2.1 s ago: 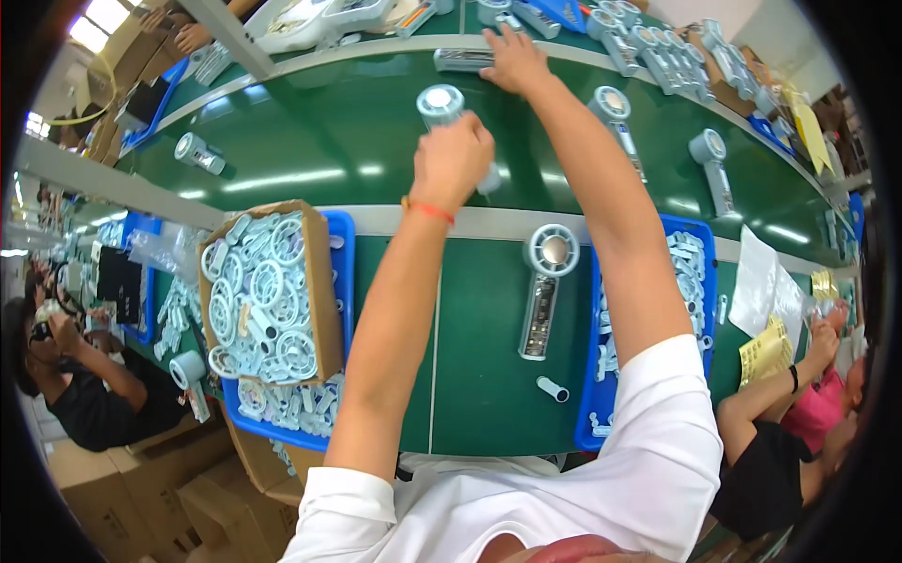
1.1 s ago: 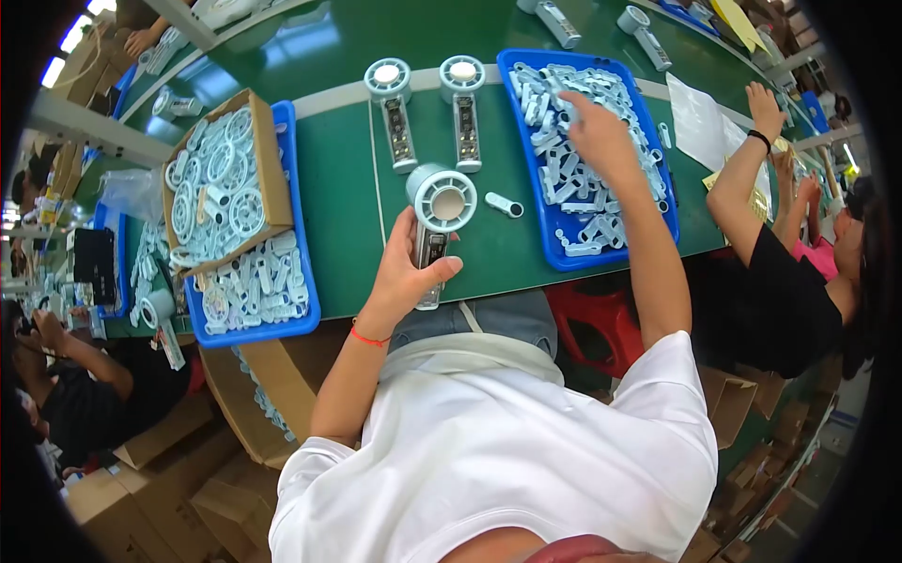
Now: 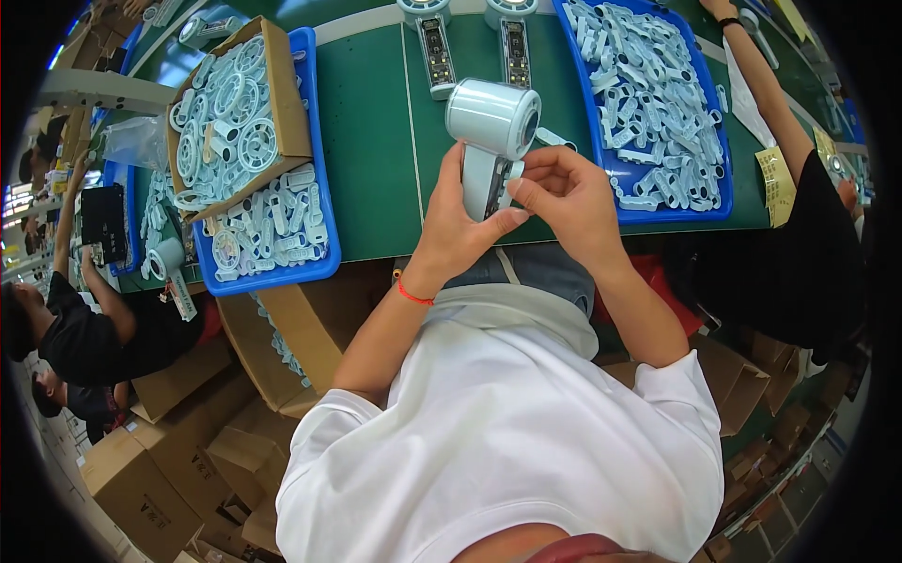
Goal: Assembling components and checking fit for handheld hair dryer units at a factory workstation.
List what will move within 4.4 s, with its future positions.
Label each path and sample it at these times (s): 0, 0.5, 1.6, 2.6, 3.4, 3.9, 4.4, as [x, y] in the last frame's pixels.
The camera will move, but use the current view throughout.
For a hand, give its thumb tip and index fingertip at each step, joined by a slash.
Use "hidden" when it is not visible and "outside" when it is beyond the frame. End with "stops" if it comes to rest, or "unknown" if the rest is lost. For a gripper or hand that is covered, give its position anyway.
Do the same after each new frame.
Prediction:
light blue handheld dryer unit: [489, 145] [490, 151] [603, 215] [486, 184] [466, 134] outside outside
light blue handheld dryer unit: [209, 30] [209, 30] [209, 30] [209, 30] [209, 30] [209, 30] outside
small light blue handle cover: [513, 180] [511, 186] hidden hidden [474, 160] hidden hidden
small light blue handle cover: hidden hidden hidden hidden hidden [647, 146] [523, 182]
left hand: [524, 217]/[476, 138] [517, 212]/[473, 142] [455, 218]/[460, 208] [494, 213]/[495, 171] [511, 177]/[476, 122] outside outside
right hand: [512, 190]/[517, 167] [510, 190]/[518, 173] [514, 197]/[514, 180] [523, 214]/[511, 170] [568, 171]/[566, 139] [637, 152]/[634, 133] [525, 218]/[514, 202]

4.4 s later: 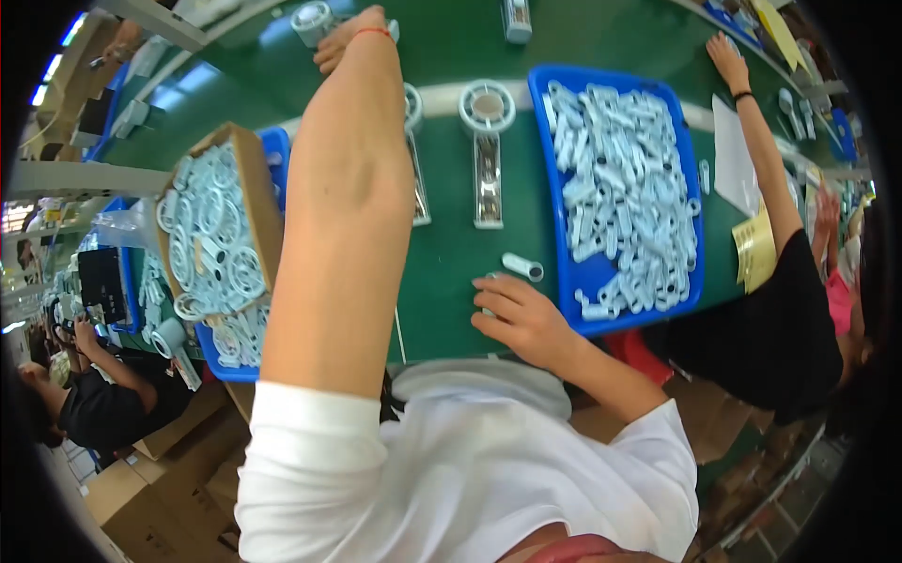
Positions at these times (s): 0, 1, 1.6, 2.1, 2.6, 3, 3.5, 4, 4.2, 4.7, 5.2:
light blue handheld dryer unit: [338, 27] [441, 275] [467, 269] [470, 267] [511, 279] [516, 324] [457, 300] [456, 295] [467, 271] [450, 260] outside
small light blue handle cover: [489, 293] [480, 309] [483, 309] [480, 305] hidden hidden hidden hidden [487, 301] [460, 278] hidden
left hand: [373, 12]/[326, 32] [465, 335]/[439, 263] [486, 328]/[444, 263] [479, 325]/[454, 279] [472, 333]/[434, 269] [421, 317]/[425, 307] [462, 321]/[461, 290] [465, 321]/[467, 286] [449, 342]/[404, 279] [465, 289]/[434, 228] [415, 9]/[388, 8]
right hand: [490, 326]/[480, 315] [485, 317]/[479, 285] [484, 311]/[489, 289] [476, 312]/[481, 290] [471, 328]/[476, 276] [459, 329]/[464, 312] [488, 319]/[475, 276] [488, 315]/[478, 279] [483, 320]/[493, 268] [579, 257]/[581, 231] [590, 257]/[580, 243]

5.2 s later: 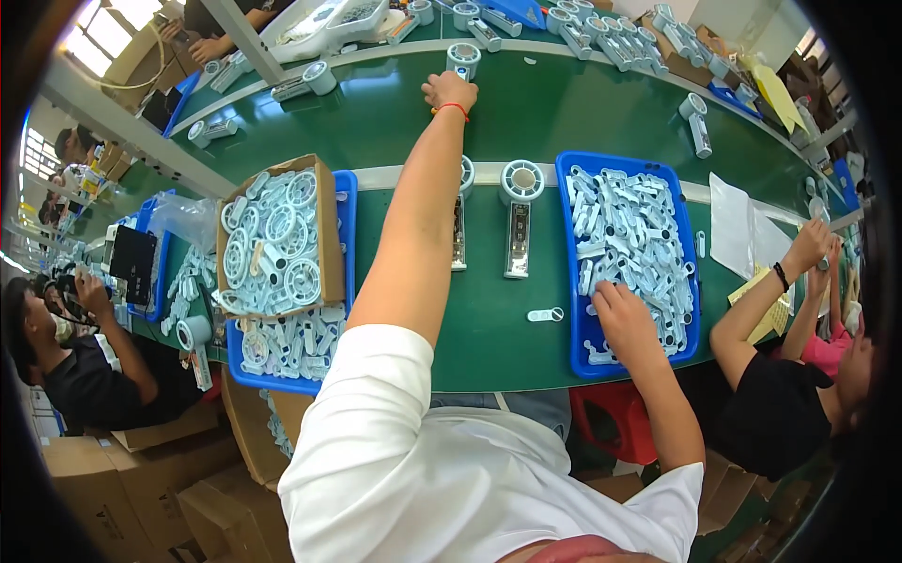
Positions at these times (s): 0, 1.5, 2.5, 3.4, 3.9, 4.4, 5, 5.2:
light blue handheld dryer unit: [306, 82] [506, 329] [516, 319] [544, 326] [488, 347] [479, 345] stops
small light blue handle cover: hidden [538, 343] [518, 344] hidden hidden hidden hidden hidden
left hand: [474, 89]/[451, 85] [519, 363]/[505, 311] [518, 364]/[498, 311] [503, 359]/[478, 303] [503, 423]/[511, 421] [477, 358]/[487, 326] [484, 352]/[492, 325] [486, 354]/[491, 324]
right hand: [603, 314]/[594, 300] [539, 351]/[538, 312] [519, 347]/[530, 341] [506, 343]/[522, 303] [482, 350]/[484, 312] [504, 360]/[497, 322] stops

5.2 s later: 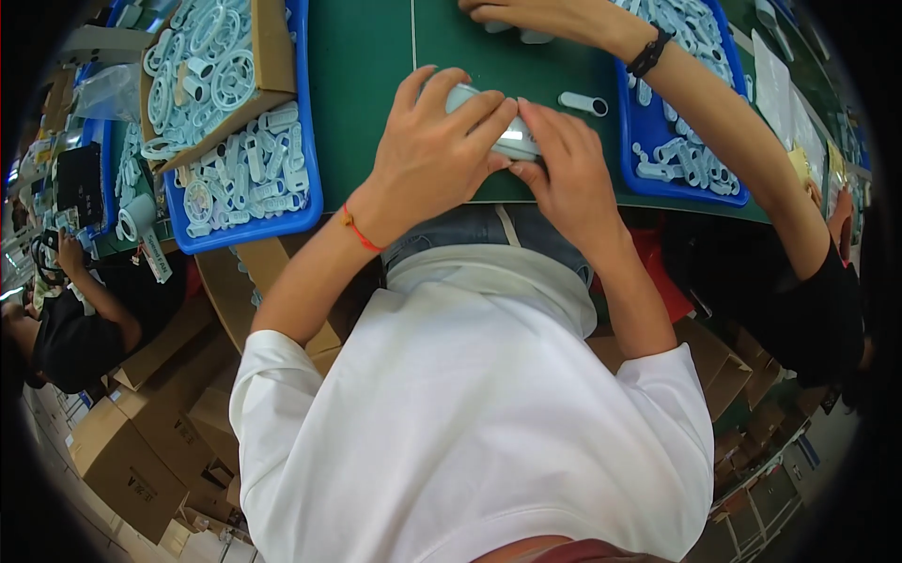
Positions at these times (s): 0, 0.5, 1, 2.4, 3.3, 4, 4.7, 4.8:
light blue handheld dryer unit: [490, 122] [492, 65] outside hidden hidden hidden hidden hidden
light blue handheld dryer unit: hidden hidden hidden [514, 19] [538, 83] [557, 96] [622, 106] [620, 132]
small light blue handle cover: hidden [503, 84] outside hidden hidden hidden hidden hidden
small light blue handle cover: hidden hidden hidden [587, 94] [550, 134] [551, 128] hidden hidden
left hand: [502, 155]/[509, 107] [533, 103]/[492, 46] outside [530, 91]/[484, 37] [552, 173]/[498, 82] [549, 160]/[523, 115] [487, 156]/[462, 93] [469, 156]/[463, 119]
right hand: [524, 161]/[525, 111] [623, 115]/[617, 89] [658, 124]/[650, 89] [584, 106]/[574, 67] [552, 138]/[556, 114] [550, 125]/[546, 94] [534, 146]/[561, 83] [511, 124]/[539, 81]

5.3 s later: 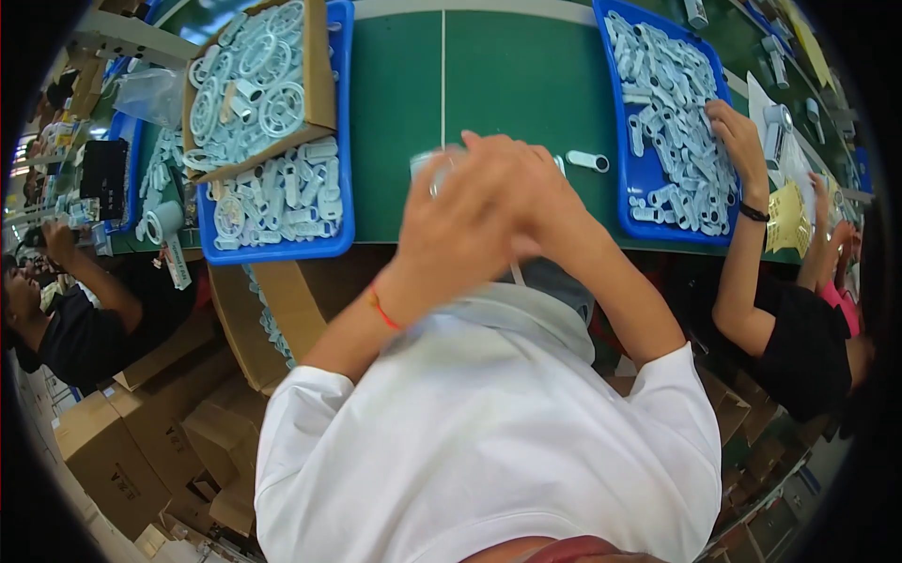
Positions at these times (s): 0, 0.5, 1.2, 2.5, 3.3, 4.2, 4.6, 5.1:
light blue handheld dryer unit: [479, 169] [485, 176] [485, 173] [543, 68] outside stops
light blue handheld dryer unit: outside outside outside outside outside [544, 141] [554, 136] [560, 142]
small light blue handle cover: hidden hidden hidden [545, 98] outside hidden hidden hidden
small light blue handle cover: hidden hidden hidden hidden [666, 152] [554, 179] stops
left hand: [517, 230]/[521, 195] [488, 190]/[498, 151] [494, 198]/[499, 158] [559, 109]/[535, 63] outside [555, 195]/[525, 131] [560, 211]/[523, 130] [547, 207]/[524, 140]
right hand: [493, 199]/[476, 142] [516, 201]/[511, 154] [520, 203]/[512, 157] [624, 147]/[634, 122] [661, 159]/[658, 134] [562, 185]/[560, 157] [558, 187]/[561, 164] [550, 187]/[563, 181]

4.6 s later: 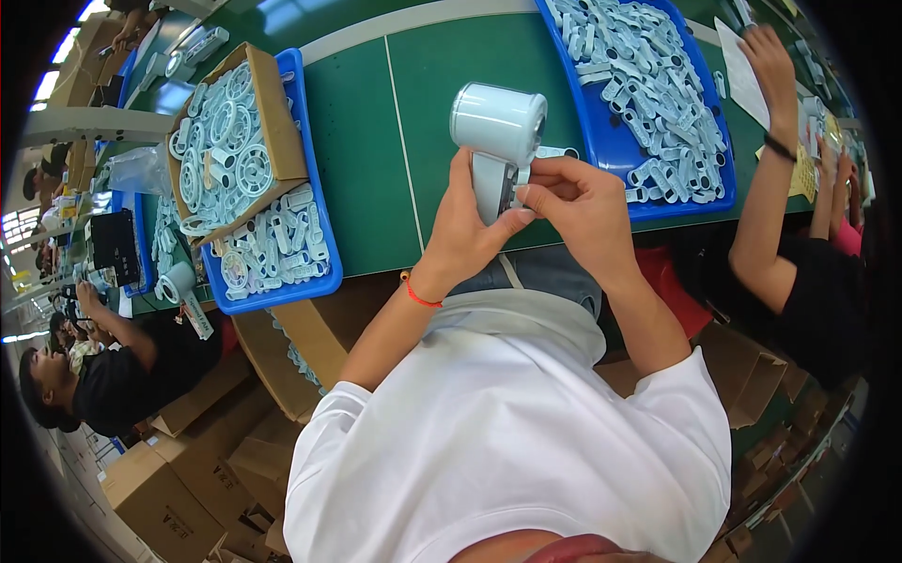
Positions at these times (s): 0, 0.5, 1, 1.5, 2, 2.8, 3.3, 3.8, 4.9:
light blue handheld dryer unit: [495, 148] [506, 152] [514, 151] [529, 153] [541, 189] [463, 194] [474, 185] [502, 125] outside
light blue handheld dryer unit: [197, 51] [197, 51] [197, 51] hidden hidden hidden hidden hidden outside
small light blue handle cover: [520, 187] [520, 188] [532, 187] hidden hidden hidden hidden [512, 158] outside
left hand: [533, 215]/[484, 139] [522, 212]/[488, 148] [535, 214]/[497, 147] [529, 216]/[496, 143] [468, 240]/[475, 238] [476, 219]/[471, 175] [475, 220]/[423, 166] [528, 194]/[514, 144] outside
right hand: [525, 191]/[527, 166] [519, 192]/[532, 182] [529, 188]/[544, 185] [503, 194]/[504, 149] [496, 185]/[498, 167] [504, 212]/[489, 173] [502, 215]/[499, 160] [531, 183]/[518, 140] [630, 178]/[611, 144]

